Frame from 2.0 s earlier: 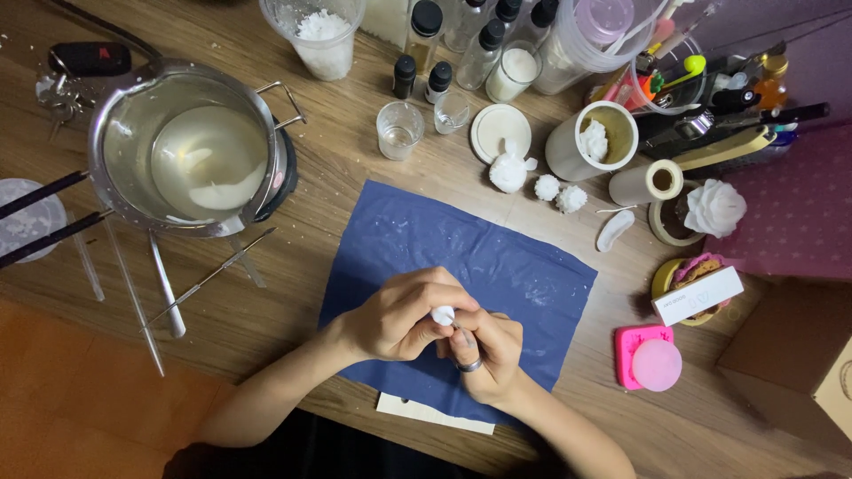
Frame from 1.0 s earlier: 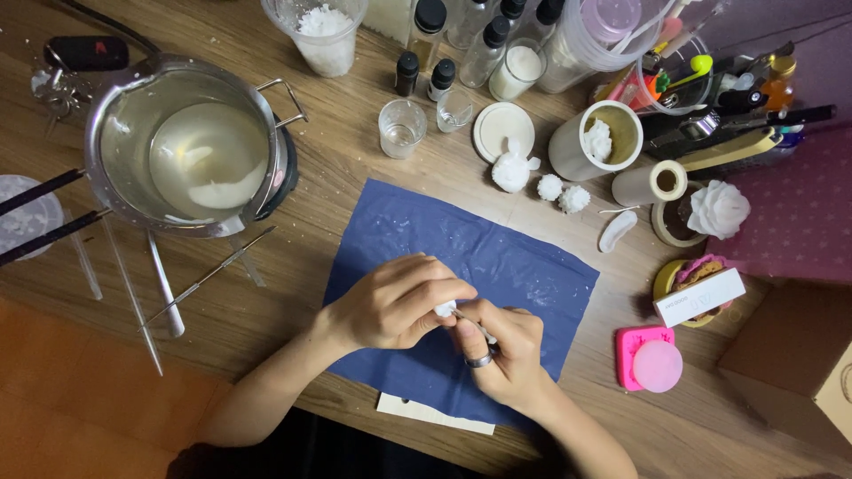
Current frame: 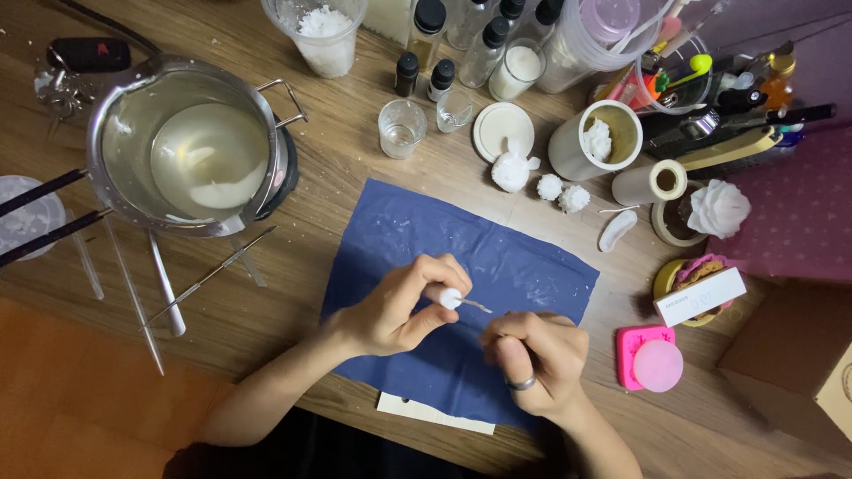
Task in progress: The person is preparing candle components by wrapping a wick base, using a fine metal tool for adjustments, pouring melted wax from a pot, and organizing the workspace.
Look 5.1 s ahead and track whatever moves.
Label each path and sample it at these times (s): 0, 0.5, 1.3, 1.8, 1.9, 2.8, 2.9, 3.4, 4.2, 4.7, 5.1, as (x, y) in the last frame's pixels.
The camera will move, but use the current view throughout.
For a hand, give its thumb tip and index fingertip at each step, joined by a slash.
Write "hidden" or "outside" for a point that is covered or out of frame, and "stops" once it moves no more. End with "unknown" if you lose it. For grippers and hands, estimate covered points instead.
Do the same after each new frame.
small white wax candle core with wick: (449, 298) (445, 306) (447, 314) (446, 305) (447, 304) (442, 309) (443, 312) (442, 319) (447, 309) (448, 298) (453, 296)
thin metal sculpting tool: (531, 357) (482, 344) (479, 342) (487, 336) (489, 335) (480, 345) (479, 346) (477, 350) (489, 344) (492, 335) (534, 327)
left hand: (453, 315)/(455, 292) (435, 323)/(466, 298) (440, 331)/(470, 304) (448, 320)/(465, 294) (449, 317)/(466, 292) (442, 327)/(456, 301) (438, 331)/(457, 308) (438, 335)/(460, 312) (450, 322)/(458, 297) (449, 320)/(466, 292) (444, 304)/(469, 293)
right hand: (507, 334)/(491, 345) (467, 330)/(446, 332) (461, 327)/(451, 331) (466, 323)/(456, 333) (468, 323)/(458, 332) (462, 329)/(447, 335) (459, 332)/(446, 335) (462, 339)/(446, 337) (469, 328)/(457, 337) (475, 323)/(463, 337) (518, 311)/(503, 317)

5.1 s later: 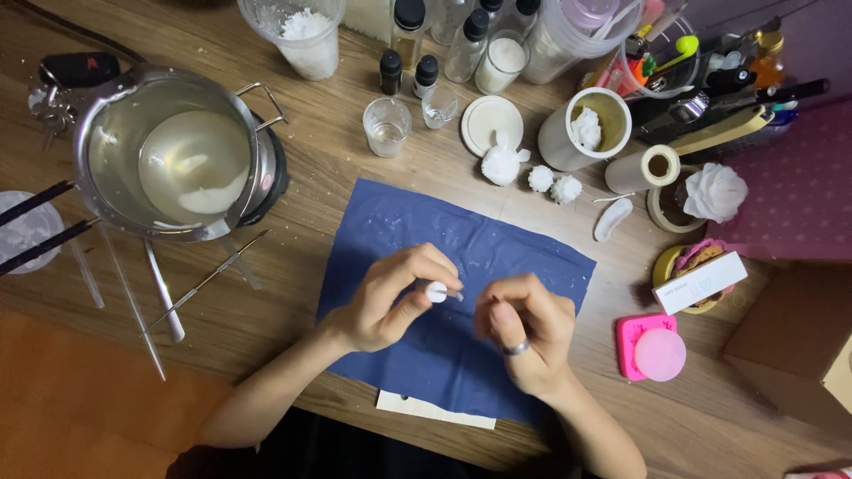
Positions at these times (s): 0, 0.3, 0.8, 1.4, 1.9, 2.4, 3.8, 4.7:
small white wax candle core with wick: (435, 291) (442, 295) (449, 299) (437, 229) (438, 218) (453, 255) (464, 255) (417, 221)
thin metal sculpting tool: (519, 319) (510, 324) (515, 324) (546, 290) (457, 258) (474, 301) (474, 301) (464, 294)
left hand: (424, 300)/(452, 288) (436, 299)/(471, 283) (448, 297)/(451, 283) (419, 219)/(446, 212) (437, 231)/(443, 200) (462, 263)/(459, 237) (456, 257)/(462, 240) (429, 226)/(428, 210)
right hand: (501, 304)/(488, 310) (461, 306)/(472, 283) (457, 316)/(458, 296) (503, 275)/(505, 247) (463, 273)/(455, 261) (476, 291)/(474, 275) (489, 266)/(477, 260) (459, 296)/(470, 294)

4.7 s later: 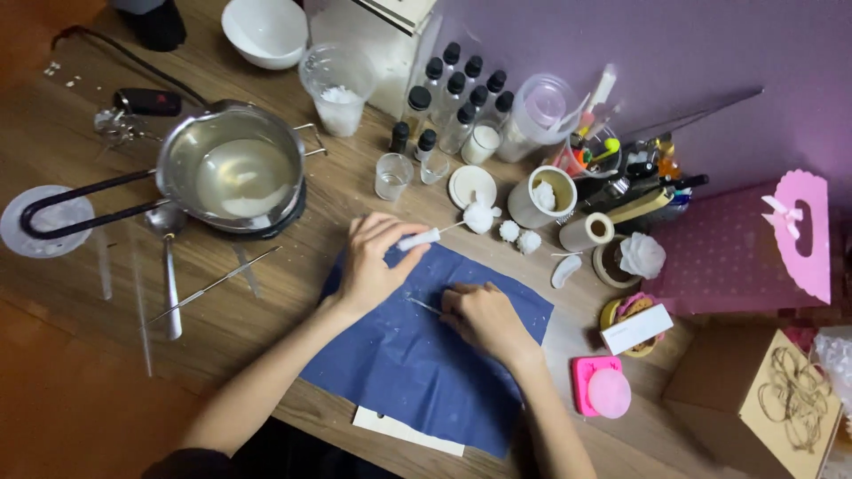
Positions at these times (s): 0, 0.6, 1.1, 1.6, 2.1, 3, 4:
small white wax candle core with wick: (418, 239) (322, 290) outside outside (104, 225) (353, 232) (345, 240)
thin metal sculpting tool: (446, 315) (548, 362) stops
steel melting pot with black handle: (230, 168) (230, 168) (230, 168) (236, 165) (354, 191) (500, 274) (483, 270)
left hand: (426, 245)/(427, 230) (334, 307)/(338, 273) outside (23, 216)/(57, 205) (155, 193)/(178, 205) (386, 227)/(394, 232) (382, 245)/(382, 226)
right hand: (442, 317)/(451, 316) (537, 333)/(551, 332) (332, 174)/(309, 95) (314, 166)/(302, 133) (420, 221)/(430, 188) (545, 322)/(564, 302) (532, 314)/(542, 290)

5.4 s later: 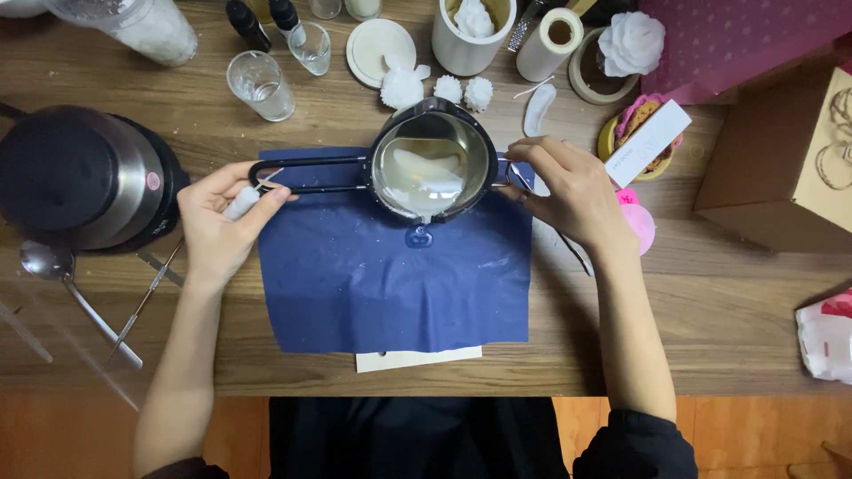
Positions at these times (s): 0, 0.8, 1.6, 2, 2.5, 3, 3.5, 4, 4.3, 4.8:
small white wax candle core with wick: (242, 202) (255, 208) (246, 198) (169, 167) outside outside (217, 397) (340, 367) (347, 371) (347, 370)
steel melting pot with black handle: (433, 161) (448, 166) (444, 164) (403, 160) (87, 155) (48, 144) (49, 175) stops
left hand: (293, 188)/(281, 163) (304, 196)/(295, 176) (278, 175)/(287, 166) (197, 169)/(207, 167) outside outside (264, 368)/(251, 363) (352, 361)/(350, 334) (345, 341)/(343, 352) (361, 357)/(341, 351)
right hand: (505, 188)/(507, 160) (521, 192)/(520, 168) (511, 194)/(520, 165) (479, 196)/(492, 158) (176, 171)/(113, 128) (109, 137)/(31, 96) (439, 332)/(463, 334) (496, 346)/(495, 326) (499, 340)/(492, 334) (479, 353)/(478, 323)

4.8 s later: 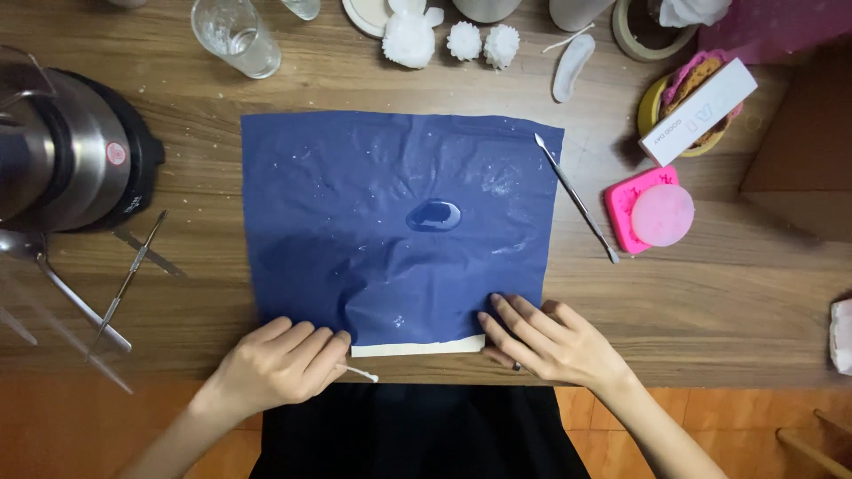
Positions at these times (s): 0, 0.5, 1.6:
small white wax candle core with wick: (338, 366) (326, 350) (320, 123)
blue sheet mat: (401, 228) (398, 229) (412, 174)
left hand: (354, 353)/(332, 343) (325, 328)/(311, 347) (322, 107)/(314, 122)
right hand: (484, 346)/(484, 315) (522, 329)/(506, 315) (516, 133)/(519, 127)

